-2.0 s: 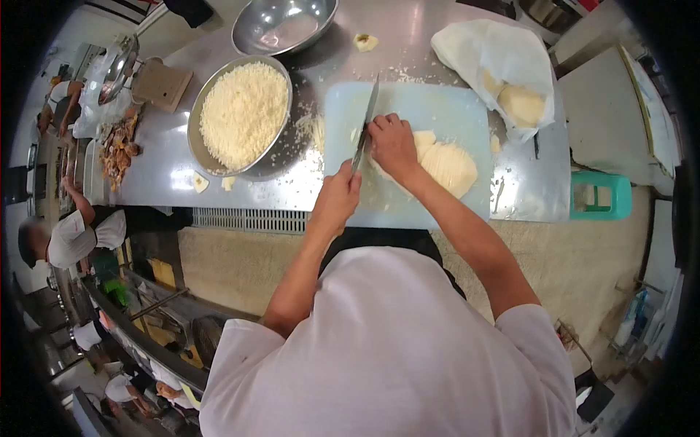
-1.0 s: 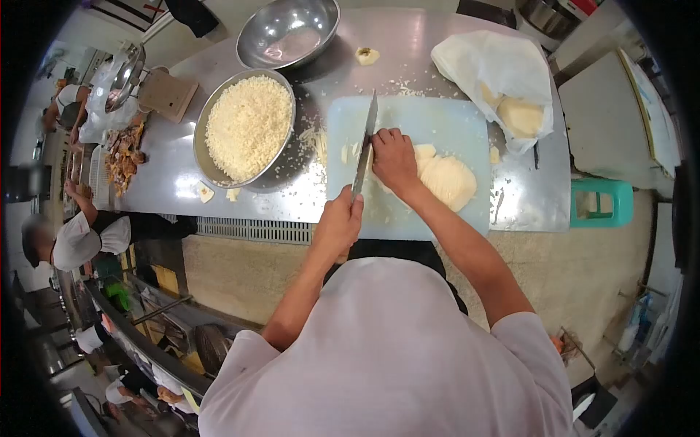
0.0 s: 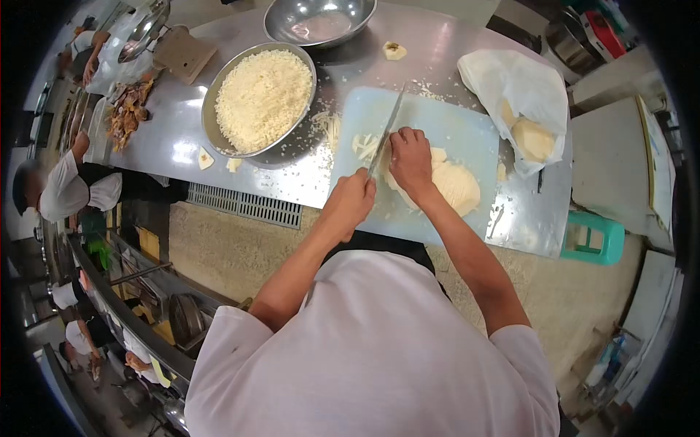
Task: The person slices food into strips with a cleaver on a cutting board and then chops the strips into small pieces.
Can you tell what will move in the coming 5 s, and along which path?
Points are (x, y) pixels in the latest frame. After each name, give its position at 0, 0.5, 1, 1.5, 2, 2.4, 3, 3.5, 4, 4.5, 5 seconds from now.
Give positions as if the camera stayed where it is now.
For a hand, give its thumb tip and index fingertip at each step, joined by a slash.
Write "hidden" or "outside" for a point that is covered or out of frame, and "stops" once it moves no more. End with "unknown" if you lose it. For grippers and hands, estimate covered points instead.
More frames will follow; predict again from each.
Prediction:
steel kitchen knife: (387, 131) (393, 131) (393, 135) (395, 131) (394, 134) (398, 137) (399, 142) (404, 133) (404, 139) (408, 140) (407, 145)
left hand: (374, 180)/(367, 189) (382, 173)/(373, 181) (379, 181)/(371, 193) (379, 180)/(370, 190) (378, 182)/(369, 191) (379, 184)/(372, 190) (379, 192)/(373, 200) (387, 179)/(378, 189) (382, 186)/(376, 194) (385, 188)/(379, 191) (385, 198)/(379, 203)
right hand: (397, 150)/(394, 138) (396, 150)/(394, 136) (399, 150)/(396, 137) (397, 148)/(396, 134) (405, 153)/(402, 141) (404, 155)/(403, 141) (405, 155)/(405, 142) (405, 155)/(404, 139) (411, 160)/(410, 146) stops

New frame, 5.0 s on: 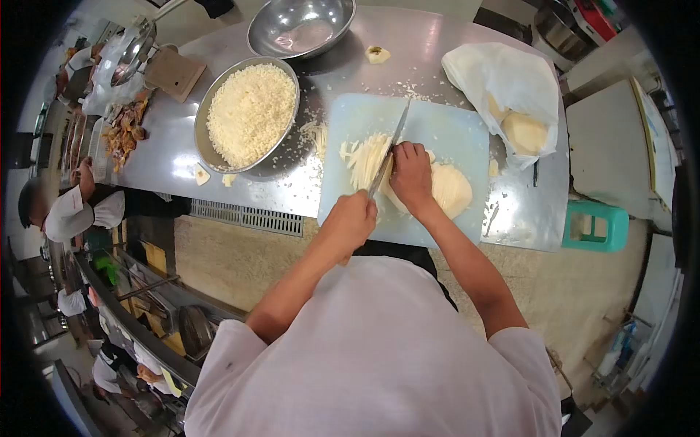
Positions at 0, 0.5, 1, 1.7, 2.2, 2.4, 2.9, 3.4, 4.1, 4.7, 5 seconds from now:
steel kitchen knife: (390, 150) (395, 145) (399, 147) (401, 147) (401, 154) (403, 146) (407, 148) (407, 156) (409, 156) (414, 149) (414, 152)
left hand: (371, 204)/(366, 210) (375, 195)/(369, 199) (381, 191)/(374, 198) (381, 197)/(373, 204) (378, 208)/(374, 209) (382, 194)/(378, 197) (385, 201)/(379, 205) (388, 202)/(381, 205) (388, 209)/(381, 211) (396, 202)/(390, 205) (394, 208)/(387, 214)
right hand: (398, 163)/(396, 148) (400, 162)/(399, 151) (403, 169)/(401, 157) (404, 168)/(403, 155) (407, 171)/(406, 157) (412, 171)/(408, 158) (409, 176)/(407, 161) (409, 178)/(408, 164) (411, 177)/(411, 163) stops

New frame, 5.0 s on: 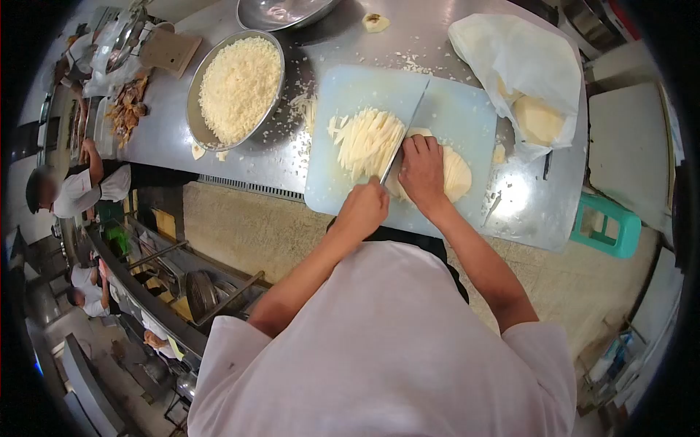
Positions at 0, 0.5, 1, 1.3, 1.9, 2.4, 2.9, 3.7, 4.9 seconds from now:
steel kitchen knife: (406, 131) (402, 136) (406, 136) (406, 134) (388, 140) (410, 137) (413, 140) (418, 140) (427, 140)
stack of pale vegetable slices: (436, 169) (436, 170) (437, 171) (433, 172) (423, 174) (436, 176) stops
left hand: (380, 191)/(373, 197) (377, 197)/(370, 204) (387, 191)/(380, 196) (387, 186)/(381, 186) (368, 192)/(363, 185) (390, 201)/(383, 194) (388, 199)/(383, 191) (391, 199)/(386, 193) (394, 198)/(392, 189)
right hand: (407, 158)/(404, 141) (407, 160)/(405, 143) (409, 159)/(407, 145) (411, 155)/(408, 144) (418, 150)/(415, 146) (418, 157)/(415, 144) (416, 157)/(415, 143) (420, 158)/(418, 144) (427, 162)/(426, 149)

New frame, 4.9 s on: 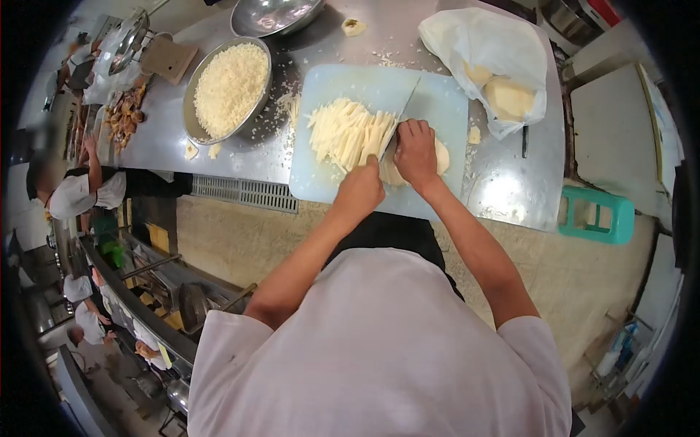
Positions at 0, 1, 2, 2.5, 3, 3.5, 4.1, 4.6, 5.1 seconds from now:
steel kitchen knife: (399, 119) (402, 118) (401, 130) (406, 126) (402, 135) (406, 126) (410, 126) (416, 128) (413, 132)
left hand: (373, 176)/(370, 168) (378, 171)/(375, 168) (372, 189)/(368, 184) (382, 182)/(378, 177) (378, 196)/(373, 189) (386, 180)/(382, 177) (386, 184)/(380, 178) (390, 185)/(386, 179) (390, 189)/(385, 185)
right hand: (403, 142)/(400, 130) (404, 140)/(402, 129) (408, 146)/(407, 133) (409, 148)/(407, 133) (409, 147)/(409, 134) (413, 146)/(410, 132) (417, 147)/(416, 135) stops

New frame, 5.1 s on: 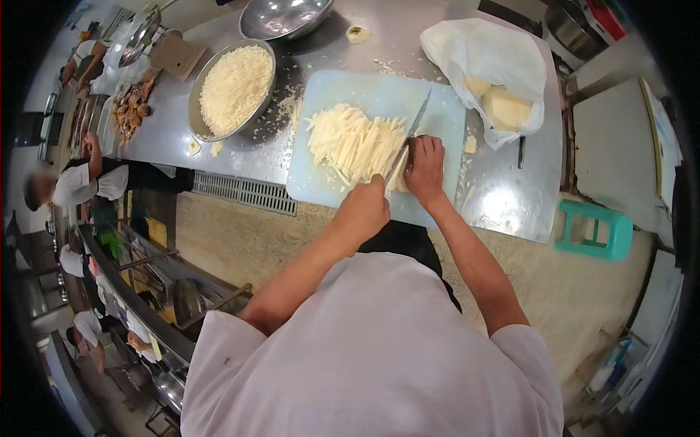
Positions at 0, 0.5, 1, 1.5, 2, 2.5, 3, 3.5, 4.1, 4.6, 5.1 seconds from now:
steel kitchen knife: (408, 139) (414, 132) (416, 132) (411, 146) (416, 136) (413, 150) (418, 144) (421, 145) (422, 147) stops
left hand: (383, 193)/(378, 189) (391, 184)/(386, 182) (392, 186)/(389, 182) (384, 202)/(380, 197) (390, 192)/(385, 188) (387, 209)/(383, 204) (391, 204)/(386, 200) (392, 199)/(387, 195) (395, 206)/(390, 202) stops
right hand: (412, 157)/(413, 143) (417, 154)/(414, 141) (418, 156)/(416, 143) (420, 157)/(418, 143) (420, 157)/(418, 145) (421, 158)/(419, 143) (425, 160)/(421, 147) (424, 159)/(422, 145) (424, 160)/(424, 147) (431, 164)/(428, 156) (432, 167)/(428, 153)

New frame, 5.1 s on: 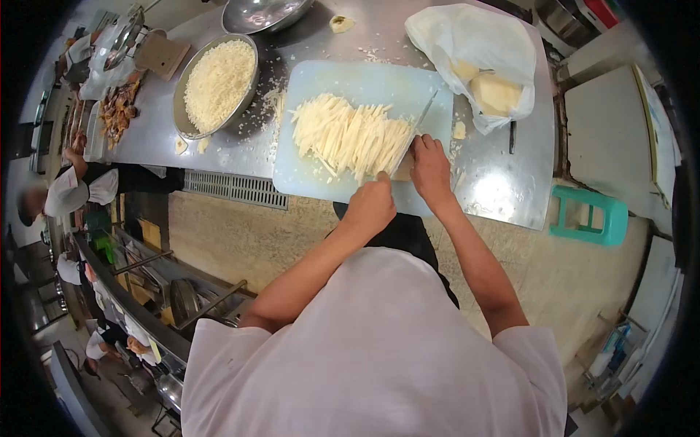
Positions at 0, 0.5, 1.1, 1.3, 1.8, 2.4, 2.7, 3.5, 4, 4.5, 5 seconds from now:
steel kitchen knife: (413, 134) (412, 131) (415, 130) (420, 134) (423, 132) (424, 134) (425, 136) (425, 133) (426, 139) stops
left hand: (384, 194)/(379, 190) (385, 188)/(380, 182) (387, 188)/(382, 185) (388, 190)/(383, 186) (393, 187)/(390, 183) (391, 190)/(386, 186) (390, 192)/(387, 185) (395, 187)/(391, 182) (394, 195)/(390, 191) stops
right hand: (420, 155)/(415, 140) (418, 153)/(415, 142) (419, 150)/(417, 146) (421, 151)/(419, 148) (422, 155)/(420, 151) (422, 156)/(421, 152) (423, 155)/(421, 152) (426, 160)/(424, 156) stops

